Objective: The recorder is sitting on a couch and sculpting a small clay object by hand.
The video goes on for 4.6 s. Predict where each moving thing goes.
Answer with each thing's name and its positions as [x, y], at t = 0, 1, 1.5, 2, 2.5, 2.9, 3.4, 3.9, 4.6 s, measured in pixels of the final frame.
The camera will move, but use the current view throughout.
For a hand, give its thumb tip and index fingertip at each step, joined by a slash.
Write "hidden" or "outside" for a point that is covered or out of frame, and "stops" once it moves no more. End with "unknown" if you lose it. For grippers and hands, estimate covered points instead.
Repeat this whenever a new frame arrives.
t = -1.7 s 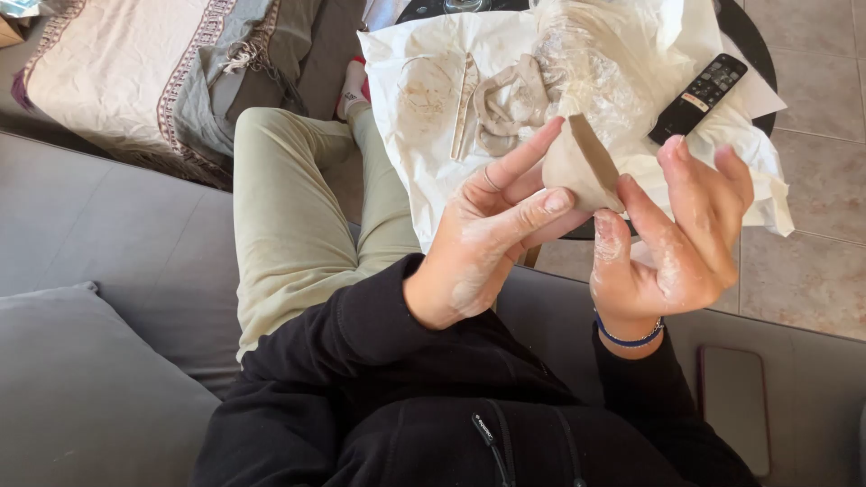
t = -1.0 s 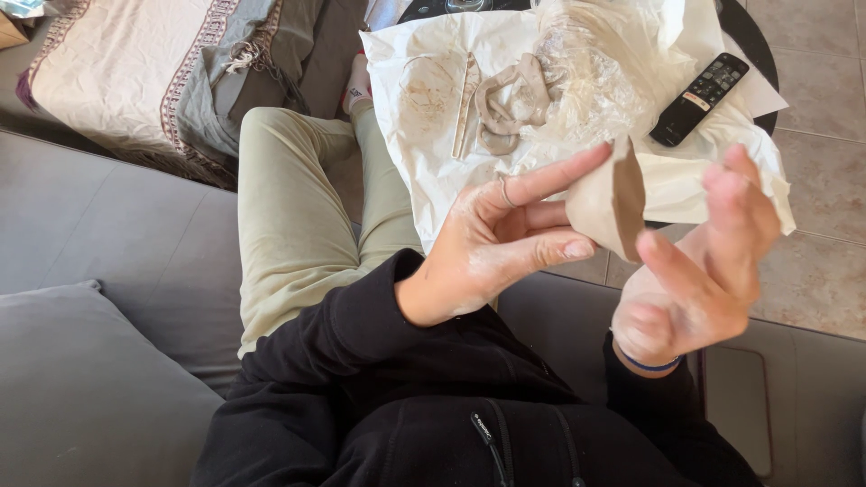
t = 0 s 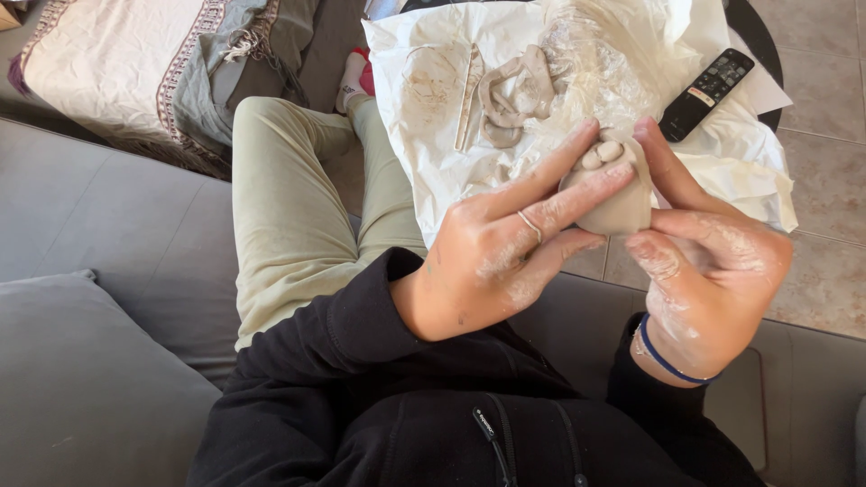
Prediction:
small clay bowl with flower decoration: [609, 183] [636, 205] [594, 195] [579, 180] [588, 181] [608, 193] [596, 186] [580, 170] [547, 144]
left hand: [596, 244]/[613, 183] [612, 286]/[604, 151] [578, 267]/[559, 173] [544, 207]/[557, 138] [548, 206]/[567, 139] [577, 242]/[583, 159] [586, 249]/[565, 157] [573, 222]/[550, 141] [522, 145]/[525, 109]
right hand: [628, 237]/[644, 209] [699, 226]/[669, 197] [671, 286]/[659, 156] [655, 285]/[646, 183] [572, 290]/[568, 254] [676, 259]/[705, 261] [658, 203]/[637, 168] [666, 228]/[620, 187] [587, 239]/[577, 175]

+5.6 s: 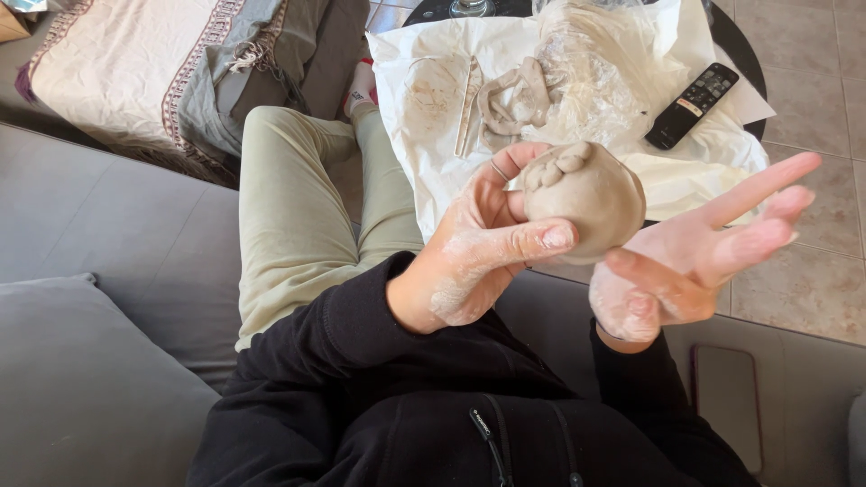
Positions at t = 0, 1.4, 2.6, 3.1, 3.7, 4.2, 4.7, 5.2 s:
small clay bowl with flower decoration: [585, 202] [598, 228] [591, 235] [583, 219] [602, 239] [596, 281] [592, 286] [562, 225]
left hand: [561, 229]/[557, 162] [578, 290]/[578, 154] [569, 305]/[577, 191] [564, 287]/[564, 171] [591, 305]/[612, 196] [591, 343]/[614, 252] [594, 342]/[613, 270] [543, 295]/[539, 168]
right hand: [650, 313]/[608, 247] [731, 280]/[653, 198] [653, 262]/[624, 230] [622, 260]/[607, 246] [662, 255]/[649, 236] [671, 282]/[646, 266] [658, 294]/[652, 259] [611, 302]/[598, 265]

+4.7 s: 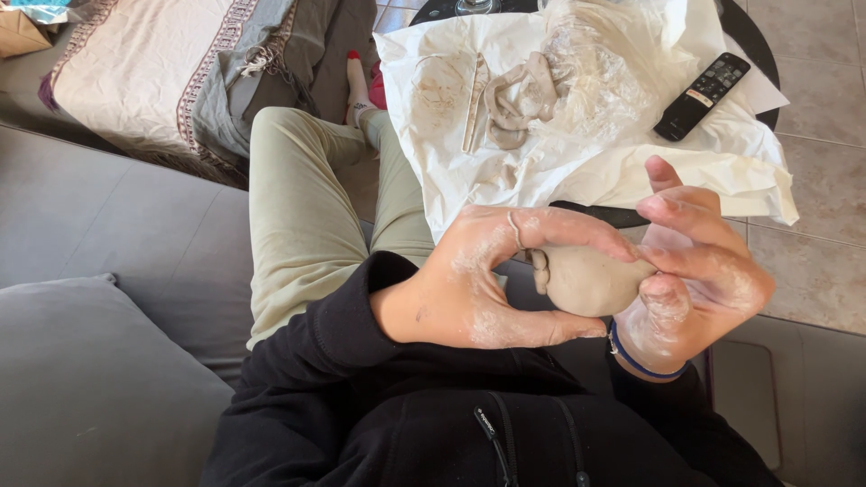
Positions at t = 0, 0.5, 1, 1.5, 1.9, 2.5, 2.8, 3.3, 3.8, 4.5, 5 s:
small clay bowl with flower decoration: [590, 279] [557, 218] [596, 287] [569, 276] [590, 281] [571, 215] [591, 226] [517, 239] [554, 227] [550, 213] [499, 132]
left hand: [592, 336]/[608, 261] [536, 287]/[531, 161] [563, 337]/[589, 228] [524, 317]/[553, 202] [544, 297]/[575, 218] [546, 246]/[536, 164] [587, 292]/[573, 161] [521, 242]/[516, 206] [555, 234]/[552, 189] [542, 215]/[548, 174] [527, 159]/[499, 104]
right hand: [657, 286]/[653, 250] [611, 295]/[599, 258] [753, 354]/[658, 274] [662, 430]/[553, 374] [673, 402]/[604, 345] [591, 293]/[605, 206] [625, 266]/[610, 231] outside outside outside [579, 49]/[515, 66]

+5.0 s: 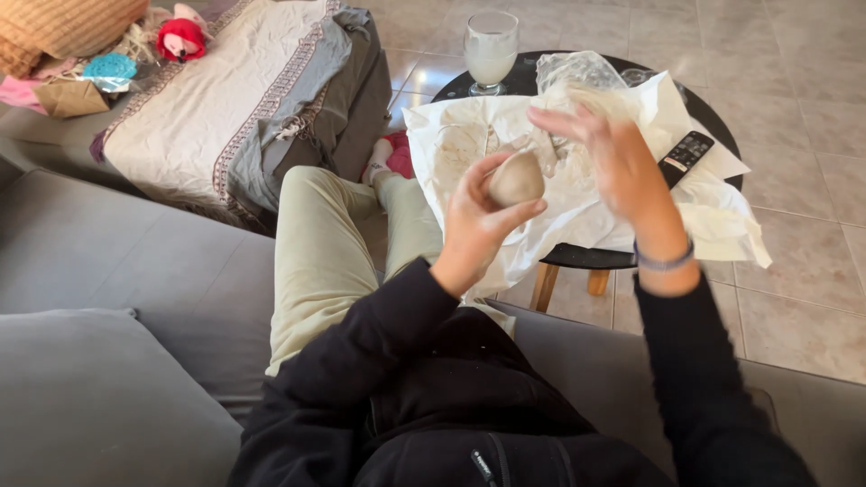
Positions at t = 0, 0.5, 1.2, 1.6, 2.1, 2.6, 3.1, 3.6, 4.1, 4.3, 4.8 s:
small clay bowl with flower decoration: [516, 181] [524, 196] [530, 189] [543, 208] [534, 222] [520, 200] [546, 218] [540, 217] [566, 255] [557, 245] [540, 212]
left hand: [541, 206]/[515, 157] [545, 198]/[529, 148] [555, 216]/[534, 157] [569, 234]/[518, 145] [550, 250]/[533, 163] [542, 239]/[508, 162] [565, 250]/[549, 196] [557, 257]/[530, 190] [570, 288]/[545, 162] [570, 280]/[553, 160] [532, 216]/[527, 165]
right hand: [591, 117]/[532, 127] [531, 246]/[510, 179] [558, 248]/[527, 172] [581, 208]/[571, 172] [534, 229]/[531, 203] [557, 198]/[552, 186] [582, 195]/[574, 189] [584, 203]/[576, 202] [544, 250]/[546, 240] [548, 245]/[546, 228] [547, 238]/[540, 182]

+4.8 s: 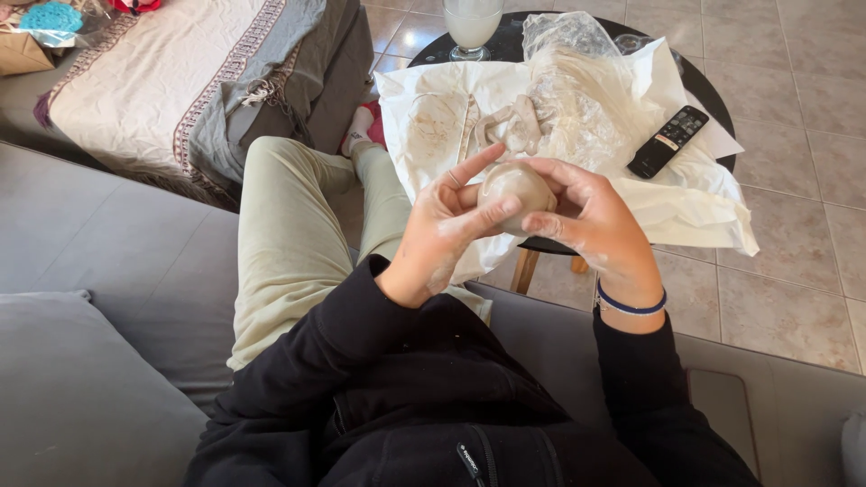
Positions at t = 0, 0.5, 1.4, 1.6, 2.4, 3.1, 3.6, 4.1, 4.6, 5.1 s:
small clay bowl with flower decoration: [517, 198] [536, 174] [523, 191] [519, 192] [513, 181] [528, 195] [531, 199] [541, 227] [519, 204] [546, 233]
left hand: [508, 202]/[505, 147] [514, 212]/[498, 120] [500, 191]/[497, 141] [489, 184]/[478, 148] [513, 204]/[500, 142] [536, 235]/[532, 164] [533, 247]/[522, 166] [542, 252]/[540, 193] [542, 250]/[495, 177] [550, 262]/[538, 184]
right hand: [524, 226]/[518, 166] [562, 185]/[544, 144] [532, 225]/[539, 167] [503, 228]/[527, 164] [518, 210]/[535, 153] [550, 210]/[557, 188] [572, 205]/[580, 186] [541, 232]/[568, 200] [593, 233]/[579, 189] [599, 235]/[577, 197]

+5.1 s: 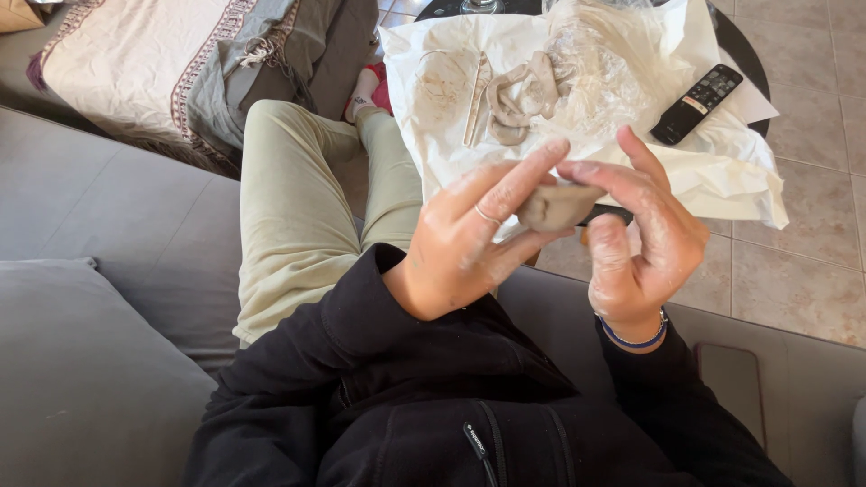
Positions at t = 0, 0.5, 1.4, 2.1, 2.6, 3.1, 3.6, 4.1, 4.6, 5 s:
small clay bowl with flower decoration: [558, 206] [563, 225] [570, 235] [566, 237] [544, 220] [537, 213] [559, 226] [564, 244] [574, 248] [583, 244]
left hand: [560, 237]/[550, 150] [568, 254]/[549, 143] [568, 268]/[591, 179] [572, 281]/[564, 190] [561, 261]/[521, 163] [548, 232]/[536, 153] [553, 237]/[559, 181] [565, 275]/[591, 188] [573, 290]/[591, 199] [578, 291]/[582, 163]
right hand: [616, 207]/[592, 166] [591, 217]/[591, 195] [621, 241]/[603, 200] [617, 223]/[602, 206] [593, 191]/[576, 188] [584, 260]/[565, 175] [586, 229]/[582, 195] [578, 255]/[592, 223] [619, 238]/[622, 219] [635, 241]/[627, 219]

